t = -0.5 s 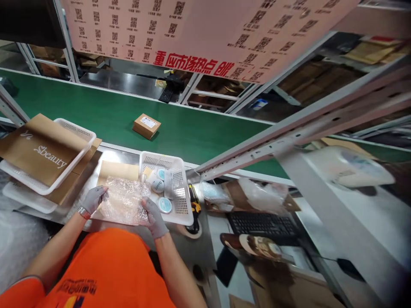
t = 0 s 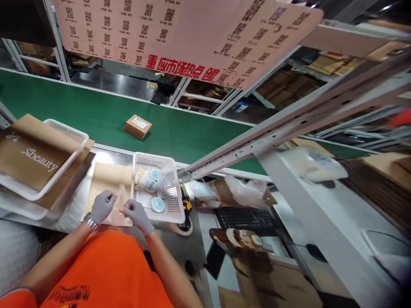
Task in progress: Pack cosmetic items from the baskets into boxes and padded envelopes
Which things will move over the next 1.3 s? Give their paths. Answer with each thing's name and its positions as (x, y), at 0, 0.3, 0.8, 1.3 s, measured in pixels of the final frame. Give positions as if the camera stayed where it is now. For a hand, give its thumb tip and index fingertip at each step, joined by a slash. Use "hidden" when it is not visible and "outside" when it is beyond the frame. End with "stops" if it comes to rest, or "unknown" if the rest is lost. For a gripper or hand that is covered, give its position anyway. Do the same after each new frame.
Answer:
clear bubble wrap bag: (119, 208) (115, 201) (112, 199) (118, 197)
round white and blue cosmetic jar: (150, 185) (150, 185) (151, 187) (126, 201)
left hand: (114, 196)/(115, 200) (108, 192)/(108, 198) (108, 190)/(109, 195) (113, 190)/(114, 192)
right hand: (120, 209)/(127, 212) (151, 194)/(150, 188) (151, 197)/(149, 186) (127, 203)/(130, 204)

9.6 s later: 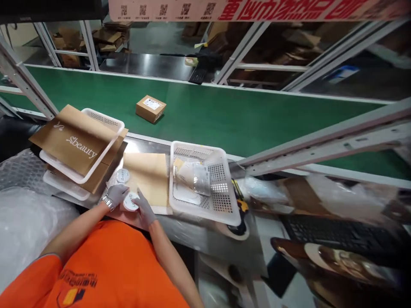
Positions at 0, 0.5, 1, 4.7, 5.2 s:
tan padded envelope: (145, 181) (145, 181) (145, 181) (143, 175) (137, 185)
round white and blue cosmetic jar: (131, 201) (139, 191) (137, 186) hidden hidden
right hand: (131, 200)/(131, 190) (138, 192)/(138, 191) (139, 195)/(140, 190) unknown

